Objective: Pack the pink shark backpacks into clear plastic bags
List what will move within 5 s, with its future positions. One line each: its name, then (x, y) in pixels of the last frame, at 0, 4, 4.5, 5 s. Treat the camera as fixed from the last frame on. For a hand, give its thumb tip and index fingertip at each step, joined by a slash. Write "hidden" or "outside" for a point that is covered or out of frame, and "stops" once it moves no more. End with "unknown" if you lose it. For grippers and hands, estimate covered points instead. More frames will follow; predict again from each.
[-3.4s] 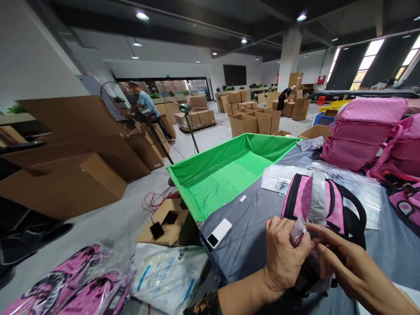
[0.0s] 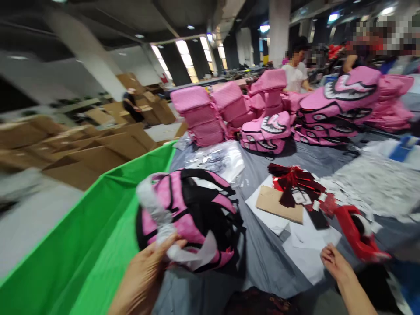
pink and black shark backpack: hidden hidden (220, 235) (206, 233)

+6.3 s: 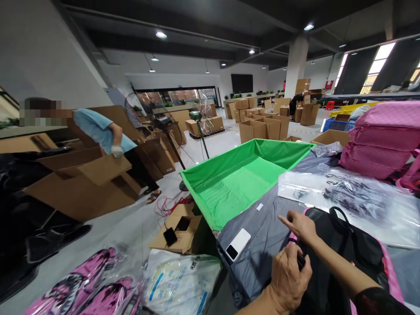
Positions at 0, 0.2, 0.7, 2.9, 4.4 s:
pink and black shark backpack: (341, 265) (341, 254) (337, 258) (357, 260) (347, 259)
left hand: (298, 258)/(301, 255) (294, 252)/(294, 251) (320, 259)/(322, 256) (358, 218)/(351, 216) (359, 244)/(360, 234)
right hand: (281, 215)/(289, 222) (295, 217)/(303, 220) (326, 201)/(327, 204) (357, 262)/(348, 256) (367, 216)/(367, 216)

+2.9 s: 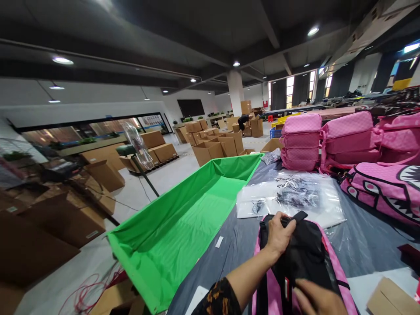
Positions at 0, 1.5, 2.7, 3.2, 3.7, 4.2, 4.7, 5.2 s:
pink and black shark backpack: (302, 270) (302, 264) (301, 282) (298, 278) (299, 270) (292, 255) (293, 257) (298, 276)
left hand: (294, 222)/(289, 221) (304, 245)/(301, 235) (304, 226)/(298, 217) outside/(267, 286) (292, 281)/(287, 258) (280, 240)/(270, 228) (280, 231)/(277, 220) (279, 246)/(277, 240)
right hand: (301, 273)/(297, 266) (307, 209)/(308, 207) (299, 276)/(302, 259) unknown

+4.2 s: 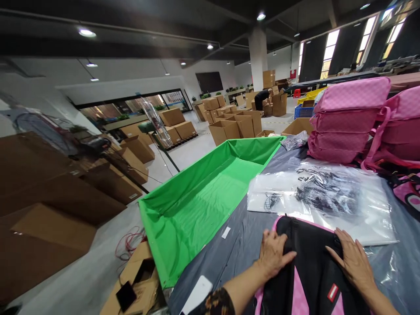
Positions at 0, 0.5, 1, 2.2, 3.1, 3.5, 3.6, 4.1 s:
pink and black shark backpack: (312, 276) (313, 280) (315, 297) (317, 300) outside outside outside outside
left hand: (297, 253)/(286, 235) (298, 241)/(296, 228) (294, 253)/(292, 246) (327, 285)/(311, 253) outside outside outside/(302, 302) outside
right hand: (329, 252)/(333, 231) (337, 261)/(336, 242) (329, 266)/(327, 258) (341, 250)/(334, 242) outside/(311, 310) outside outside outside

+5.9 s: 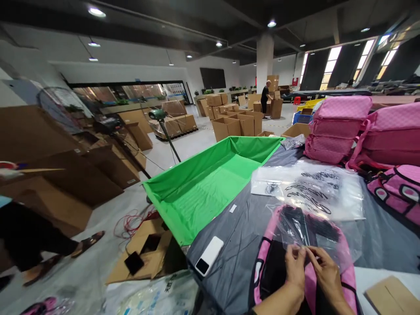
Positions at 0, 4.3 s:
clear plastic bag: (310, 223) (296, 266)
right hand: (306, 250)/(304, 252) outside

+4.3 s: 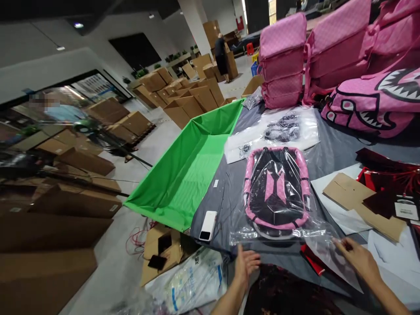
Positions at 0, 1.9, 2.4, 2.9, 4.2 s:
pink and black shark backpack: (276, 190) (276, 190) (276, 190) (276, 190) (280, 180)
clear plastic bag: (278, 199) (274, 207) (279, 207) (285, 206) (286, 193)
right hand: (331, 241)/(336, 245) (328, 240)/(321, 226) unknown

